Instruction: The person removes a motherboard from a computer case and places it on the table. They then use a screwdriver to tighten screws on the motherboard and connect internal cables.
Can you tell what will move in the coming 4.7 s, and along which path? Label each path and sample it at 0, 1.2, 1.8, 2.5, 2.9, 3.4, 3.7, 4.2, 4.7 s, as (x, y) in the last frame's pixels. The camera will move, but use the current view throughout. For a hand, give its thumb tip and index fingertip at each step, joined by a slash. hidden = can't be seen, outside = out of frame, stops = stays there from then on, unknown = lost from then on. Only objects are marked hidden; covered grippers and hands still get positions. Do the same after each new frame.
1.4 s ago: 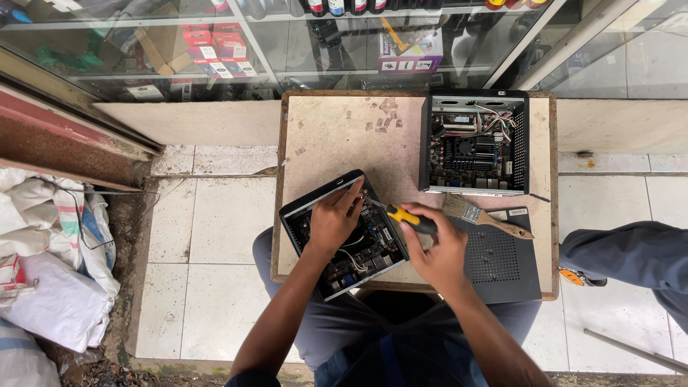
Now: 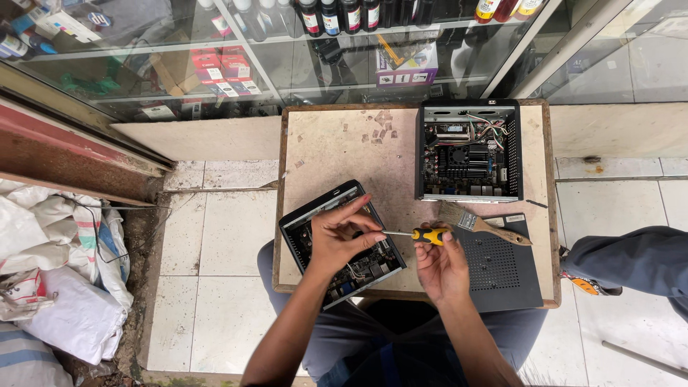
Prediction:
yellow and black screwdriver: (424, 234) (417, 235) (417, 235) (411, 237) (412, 238) (444, 225) (435, 221) (414, 227) (390, 229)
left hand: (385, 238)/(370, 195) (391, 231)/(369, 192) (398, 238)/(371, 192) (392, 235)/(383, 228) (395, 238)/(387, 226) (386, 302)/(357, 231) (370, 288)/(357, 231) stops
right hand: (447, 236)/(438, 227) (439, 235)/(427, 228) (439, 236)/(428, 231) (431, 235)/(419, 229) (432, 236)/(419, 229) (469, 230)/(461, 224) (461, 226)/(457, 219) (436, 233)/(439, 228) (400, 235)/(411, 231)

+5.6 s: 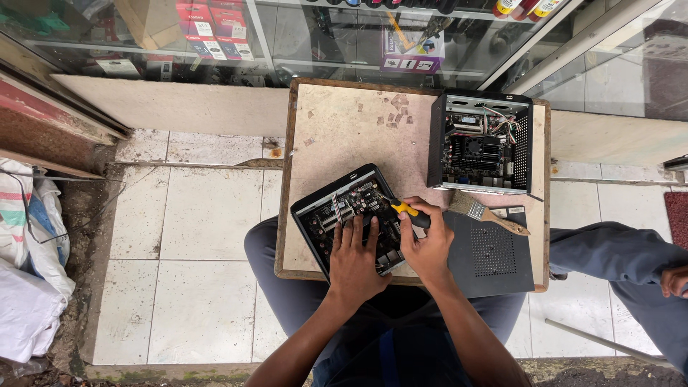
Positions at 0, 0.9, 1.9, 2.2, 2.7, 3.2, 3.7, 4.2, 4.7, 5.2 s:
left hand: (389, 274)/(375, 218) (388, 273)/(375, 218) (389, 274)/(376, 217) (390, 274)/(376, 217) (389, 274)/(376, 217) (388, 274)/(376, 217) (389, 273)/(377, 217) (400, 250)/(368, 204) (384, 275)/(377, 213) (384, 277)/(380, 217)

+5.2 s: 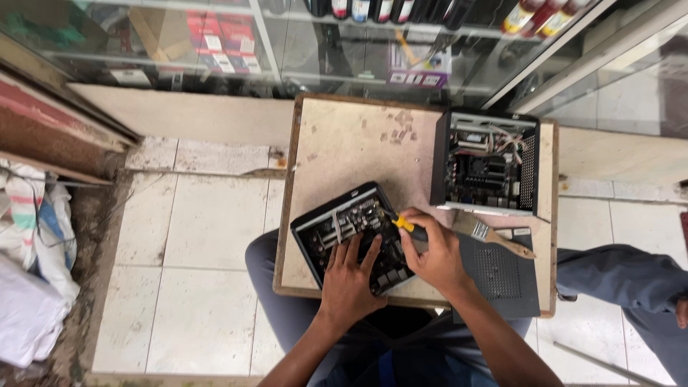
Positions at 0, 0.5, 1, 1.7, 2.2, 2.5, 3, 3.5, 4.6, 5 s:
yellow and black screwdriver: (403, 224) (401, 222) (400, 220) (405, 230) (406, 238) stops
right hand: (401, 230)/(408, 222) (400, 228)/(406, 221) (399, 226)/(403, 218) (403, 237)/(408, 231) (404, 244)/(411, 239) (406, 245)/(414, 240) stops

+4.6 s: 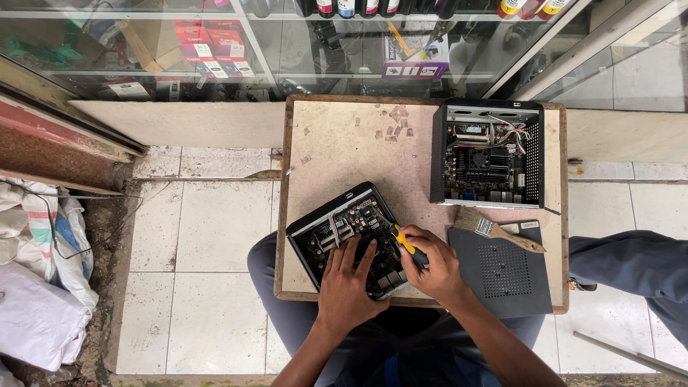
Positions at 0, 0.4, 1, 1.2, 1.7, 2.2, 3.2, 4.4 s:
yellow and black screwdriver: (404, 241) (405, 238) (415, 241) (419, 244) (418, 251) (439, 245) (421, 274) (401, 255)
left hand: (387, 297)/(374, 241) (387, 298)/(375, 240) (384, 259)/(358, 210) (372, 231)/(360, 196) (370, 224)/(370, 214) (380, 222)/(381, 216) (377, 228)/(380, 210) (374, 248)/(374, 234)
right hand: (402, 247)/(409, 242) (404, 246)/(412, 240) (416, 248)/(425, 244) (420, 252)/(430, 247) (426, 264)/(436, 253) (448, 257)/(458, 248) (420, 284)/(424, 275) (402, 265)/(398, 260)

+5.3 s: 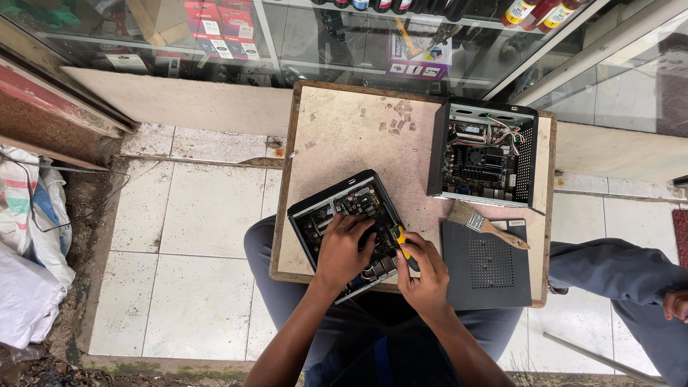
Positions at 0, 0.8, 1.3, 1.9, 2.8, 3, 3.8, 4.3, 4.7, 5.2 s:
yellow and black screwdriver: (402, 241) (403, 242) (402, 242) (403, 242) (398, 230) (404, 236) (402, 234) (411, 224) (445, 238) (444, 257)
left hand: (373, 232)/(374, 220) (373, 231)/(373, 219) (373, 232)/(374, 220) (373, 231)/(374, 219) (373, 230)/(374, 217) (373, 229)/(374, 215) (379, 289)/(381, 227) (388, 266)/(372, 217) (366, 248)/(368, 218) (359, 248)/(366, 218)
right hand: (402, 250)/(400, 246) (402, 250)/(400, 245) (402, 251)/(399, 246) (401, 249)/(400, 245) (393, 233)/(397, 229) (401, 245)/(403, 240) (401, 242)/(403, 237) (406, 233)/(417, 229) (451, 250)/(459, 248) (446, 259)/(454, 262)

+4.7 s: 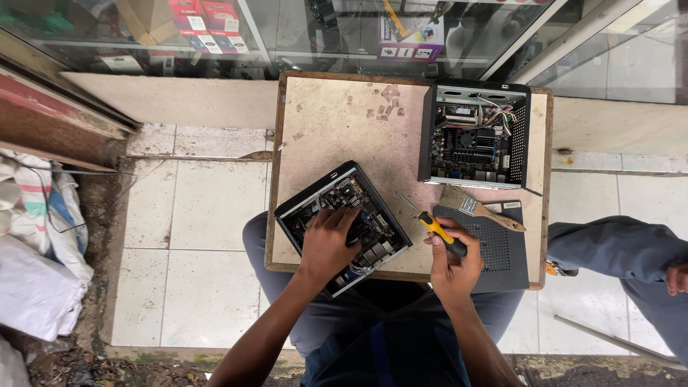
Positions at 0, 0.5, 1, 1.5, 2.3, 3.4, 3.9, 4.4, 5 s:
yellow and black screwdriver: (432, 225) (431, 243) hidden hidden (425, 223) (393, 190) (390, 186) (388, 187) (399, 183)
open black computer case: (343, 227) (339, 226) (337, 226) (333, 225) (330, 222) (330, 223) (332, 221) (329, 222) (324, 218)
motherboard with black cooling fan: (346, 229) (341, 229) (339, 227) (339, 229) (323, 231) (305, 231) (309, 232) stops
left hand: (358, 237)/(359, 207) (350, 237)/(355, 207) (353, 236)/(365, 211) (340, 240)/(343, 206) (322, 247)/(296, 233) (314, 246)/(281, 229) stops
right hand: (439, 236)/(446, 234) (433, 246)/(441, 248) (378, 222)/(385, 201) (380, 215)/(382, 200) (366, 199)/(355, 196) (350, 192)/(351, 192) (345, 199)/(348, 200) (344, 201)/(350, 205) (343, 201)/(341, 193)

